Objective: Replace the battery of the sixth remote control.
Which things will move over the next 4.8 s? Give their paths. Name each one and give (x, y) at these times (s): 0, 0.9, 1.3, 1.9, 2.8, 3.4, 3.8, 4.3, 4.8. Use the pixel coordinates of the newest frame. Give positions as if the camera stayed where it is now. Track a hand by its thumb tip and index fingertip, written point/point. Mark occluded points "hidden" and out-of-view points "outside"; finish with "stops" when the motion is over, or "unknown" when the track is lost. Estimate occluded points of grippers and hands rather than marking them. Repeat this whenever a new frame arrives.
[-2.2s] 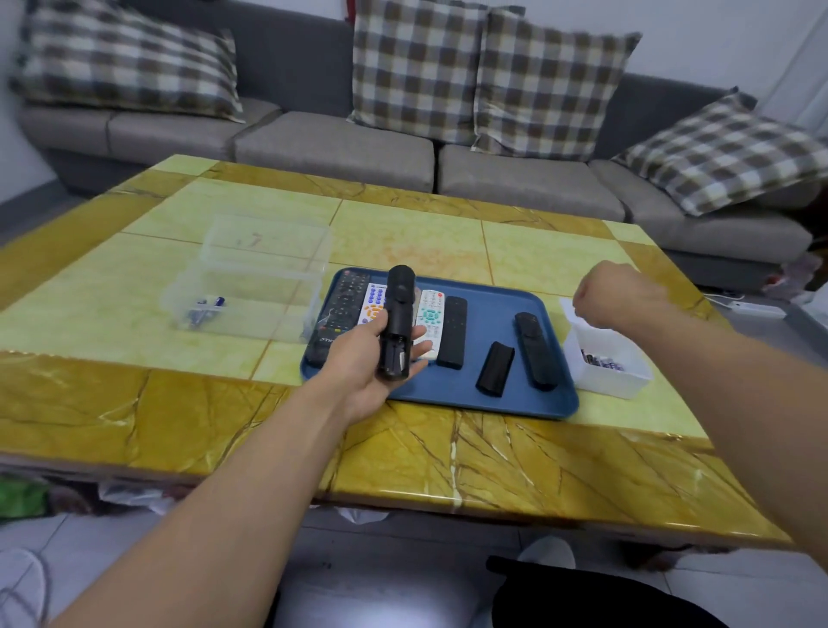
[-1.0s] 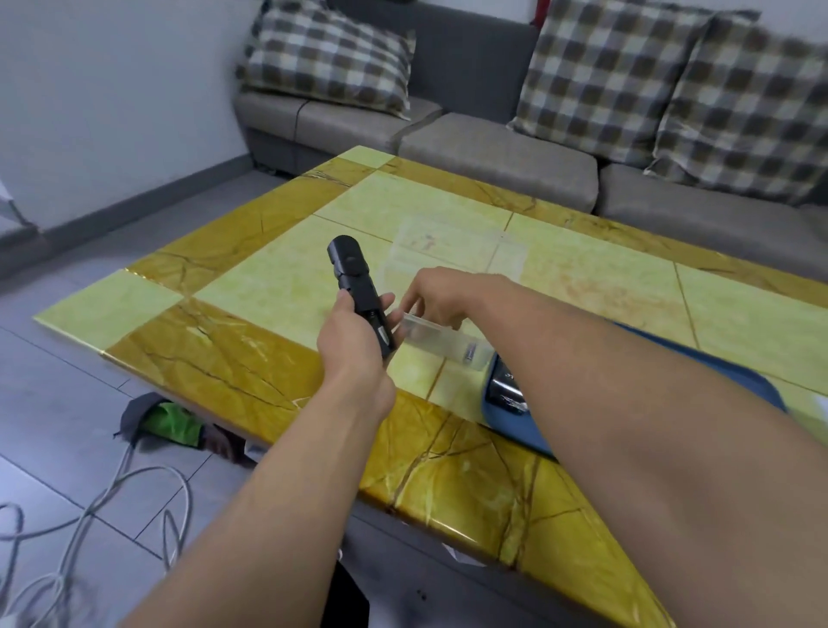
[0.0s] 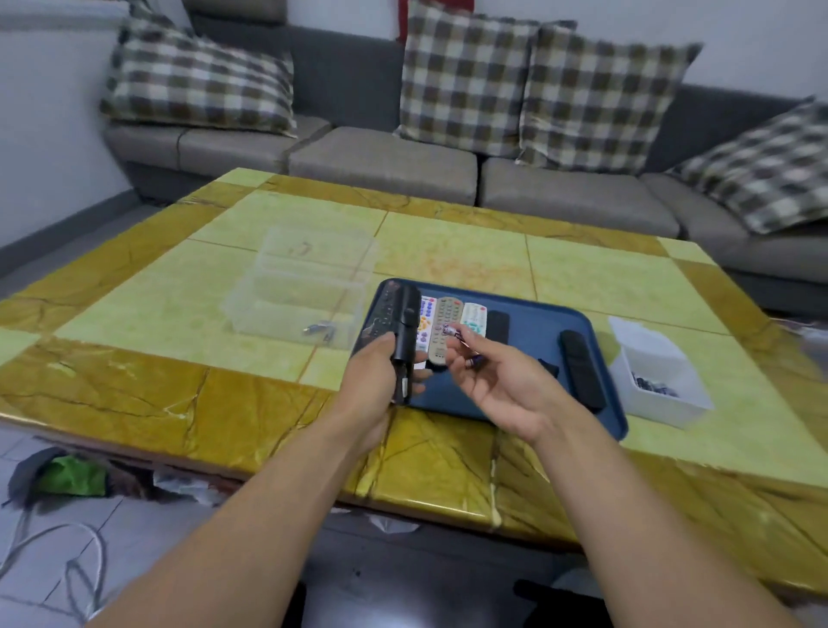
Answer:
slim black remote control: (406, 341) (443, 354) (440, 355) (408, 353) (427, 344) (425, 334) (413, 341) stops
black battery cover: (549, 369) (549, 369) (549, 369) (549, 369) (549, 369) (549, 369) (549, 369) (534, 375) (523, 379)
pair of purple and silver batteries: (463, 346) (481, 366) (461, 385) (411, 387) (451, 375) (440, 376) (432, 384) (421, 379) (422, 385)
left hand: (388, 336)/(414, 342) (428, 353)/(461, 357) (424, 352)/(457, 359) (401, 350)/(417, 351) (434, 362)/(447, 341) (432, 358)/(444, 332) (430, 366)/(431, 342) (419, 354)/(423, 339) (405, 348)/(418, 341)
right hand: (459, 333)/(443, 333) (444, 368)/(453, 370) (430, 373)/(432, 361) (446, 368)/(449, 376) (453, 370)/(456, 363) (437, 389)/(466, 382) (451, 378)/(465, 379) (509, 380)/(525, 347) (539, 398)/(551, 396)

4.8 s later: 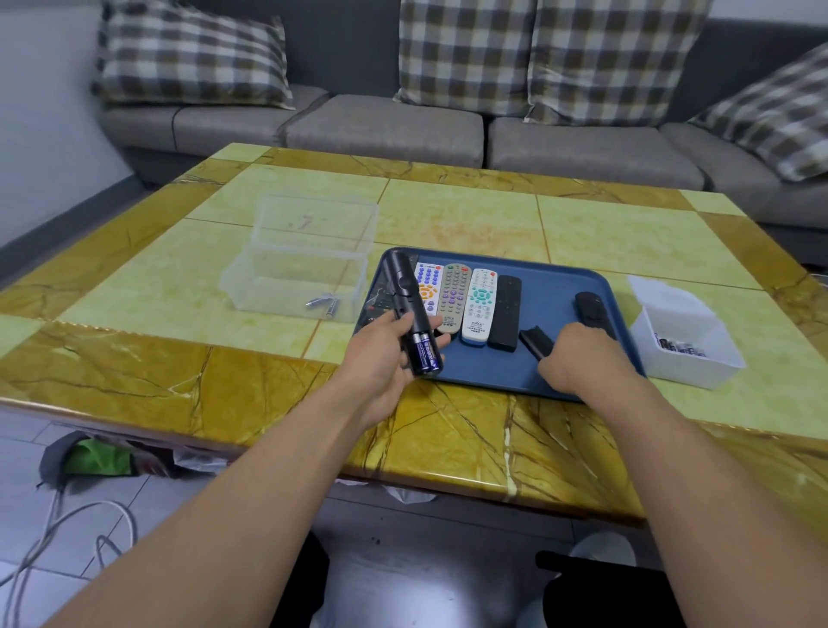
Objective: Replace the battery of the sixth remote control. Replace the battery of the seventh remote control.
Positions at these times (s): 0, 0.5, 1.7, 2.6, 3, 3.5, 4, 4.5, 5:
slim black remote control: (411, 312) (406, 311) (428, 316) (419, 305) (494, 284) (570, 304) (552, 305) stops
slim black remote control: (594, 312) (594, 312) (594, 312) (594, 312) (594, 312) (594, 312) (627, 291) (600, 295) (540, 255)
black battery cover: (536, 342) (529, 311) (456, 347) (450, 324) hidden hidden hidden hidden hidden
left hand: (409, 317)/(422, 309) (413, 321)/(420, 312) (437, 319)/(388, 267) (420, 299)/(377, 265) (447, 290)/(413, 260) (481, 352)/(466, 317) (475, 345)/(461, 313) (460, 324)/(449, 295) (461, 309)/(446, 285)
right hand: (553, 362)/(566, 360) (524, 322)/(538, 321) (455, 337)/(452, 350) (467, 324)/(454, 319) (489, 317)/(481, 303) (544, 313)/(555, 304) (569, 327)/(583, 298) (594, 340)/(602, 297) (539, 302)/(549, 280)

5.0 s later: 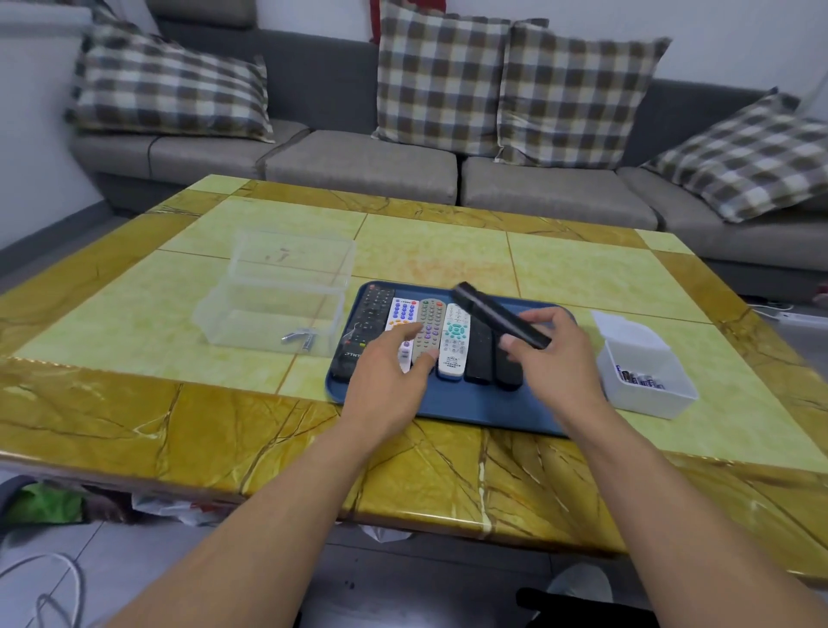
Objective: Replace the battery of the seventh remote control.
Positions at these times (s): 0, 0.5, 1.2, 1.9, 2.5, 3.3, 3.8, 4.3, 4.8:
slim black remote control: (501, 316) (427, 336) (427, 340) (406, 349) (422, 349) (419, 359) (410, 361) (416, 361) (427, 360)
black battery cover: hidden (462, 358) (465, 360) (542, 358) (548, 383) stops
left hand: (435, 345)/(420, 321) (430, 339)/(420, 316) (407, 327)/(402, 311) (398, 317)/(410, 327) (413, 326)/(439, 349) (413, 344)/(442, 357) (403, 338)/(434, 354) (413, 341)/(439, 352) (420, 350)/(443, 355)
right hand: (509, 338)/(518, 318) (460, 345)/(459, 351) (448, 370)/(463, 334) (532, 366)/(558, 360) (424, 402)/(415, 392) (426, 415)/(412, 403) (408, 409)/(395, 397) (414, 406)/(403, 392) (410, 406)/(402, 398)

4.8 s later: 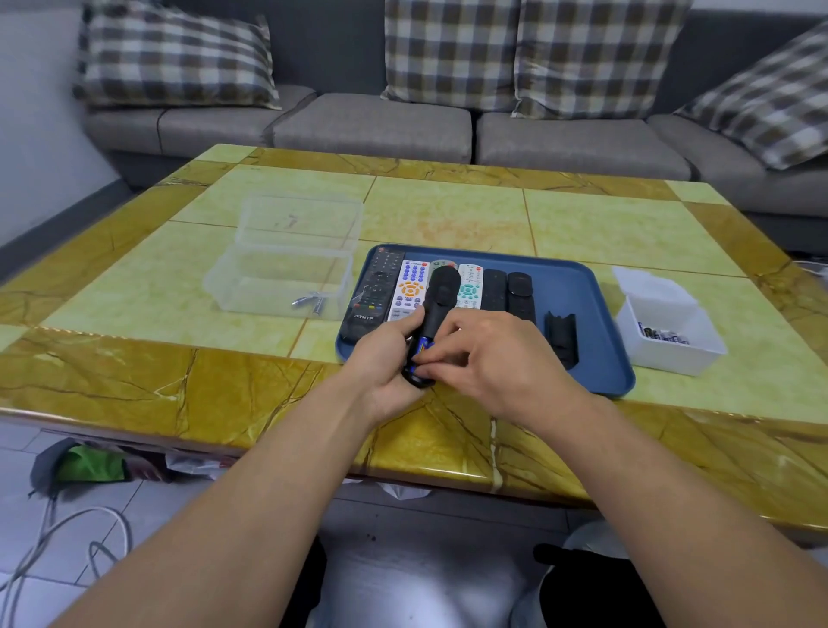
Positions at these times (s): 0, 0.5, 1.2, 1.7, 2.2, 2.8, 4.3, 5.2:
slim black remote control: (435, 319) (446, 322) (430, 308) (426, 311) (438, 319) (437, 308) (426, 317) (436, 336)
pair of blue and yellow batteries: (422, 351) (429, 358) (423, 345) (415, 349) (427, 359) (429, 330) hidden hidden
left hand: (429, 309)/(453, 314) (443, 315)/(466, 320) (422, 296)/(456, 307) (417, 301)/(447, 308) (430, 307)/(453, 310) (432, 304)/(453, 309) (424, 316)/(449, 321) (433, 331)/(454, 337)
right hand: (418, 363)/(410, 357) (426, 377)/(422, 366) (425, 349)/(424, 332) (416, 350)/(414, 332) (442, 323)/(434, 336) (420, 341)/(432, 328) (417, 371)/(411, 365) (421, 380)/(404, 374)

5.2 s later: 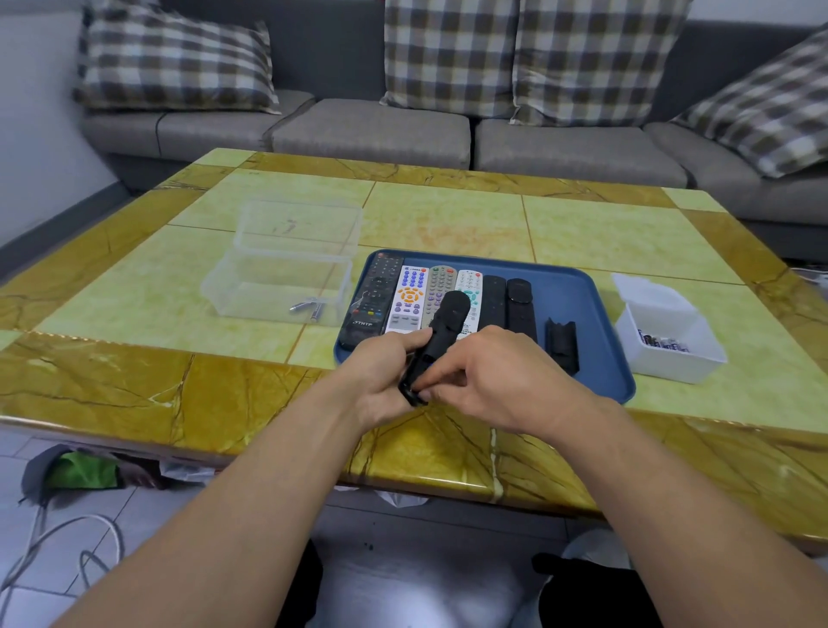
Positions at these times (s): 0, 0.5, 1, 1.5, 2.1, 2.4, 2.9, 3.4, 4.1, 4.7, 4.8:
slim black remote control: (436, 343) (426, 340) (430, 330) (455, 328) (448, 325) (445, 322) (453, 322) (455, 329) stops
pair of blue and yellow batteries: hidden hidden (486, 326) (651, 329) (659, 341) stops
pair of purple and silver batteries: (308, 308) (308, 308) (308, 308) (308, 308) (308, 308) (308, 308) (308, 308) (308, 308) (304, 300) (396, 213) (472, 255)
left hand: (433, 338)/(454, 344) (425, 336)/(445, 339) (426, 320)/(449, 324) (452, 317)/(471, 322) (437, 312)/(457, 315) (438, 315)/(452, 313) (412, 306)/(411, 297) (390, 304)/(392, 296) (287, 325)/(268, 283) (344, 301)/(343, 297) (411, 320)/(404, 316)
right hand: (420, 388)/(404, 381) (420, 391)/(417, 396) (492, 301)/(489, 309) (639, 323)/(646, 317) (668, 315)/(665, 318) (483, 316)/(494, 328) (440, 356)/(471, 341) (453, 333)/(486, 356) (333, 288)/(302, 298) (398, 222)/(395, 203) (471, 250)/(472, 239)

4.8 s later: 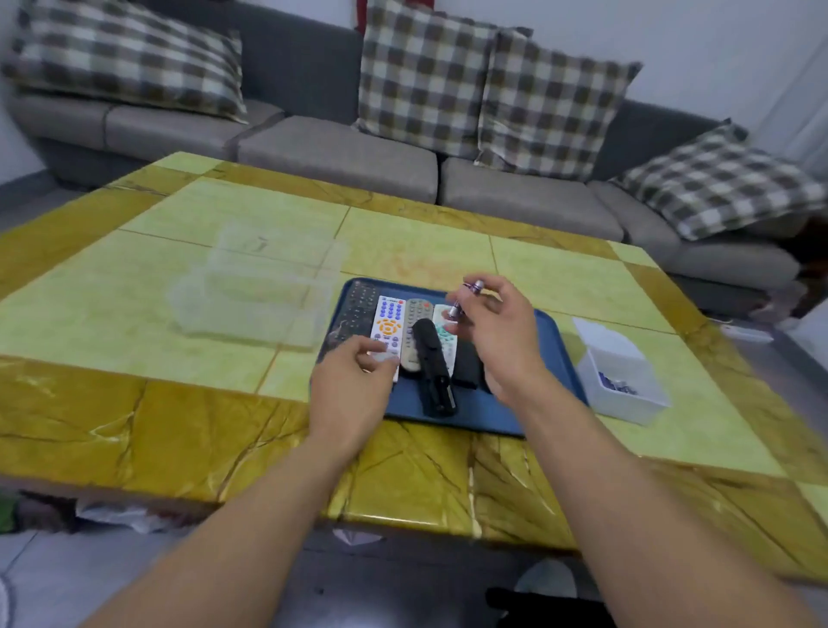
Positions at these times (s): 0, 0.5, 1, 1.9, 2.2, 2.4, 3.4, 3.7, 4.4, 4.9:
slim black remote control: (433, 368) (438, 354) (447, 332) (455, 348) (443, 350) (434, 341) (422, 343) (422, 345) (416, 339) (413, 348)
pair of purple and silver batteries: (466, 299) (527, 377) (533, 355) (482, 386) (447, 402) (448, 398) (454, 378) (443, 380) (432, 376) (453, 384)
left hand: (396, 355)/(388, 351) (466, 376)/(411, 318) (467, 362)/(450, 346) (431, 341)/(469, 344) (419, 340)/(462, 352) (412, 334)/(457, 350) (419, 350)/(425, 335) (421, 351)/(430, 344) (415, 348)/(418, 334) (416, 354)/(416, 343)
right hand: (461, 292)/(462, 281) (507, 348)/(499, 352) (493, 344)/(491, 339) (450, 373)/(453, 364) (438, 374)/(432, 361) (425, 379)/(418, 368) (465, 359)/(467, 344) (450, 383)/(457, 372) (449, 377)/(440, 361) (441, 378)/(446, 374)

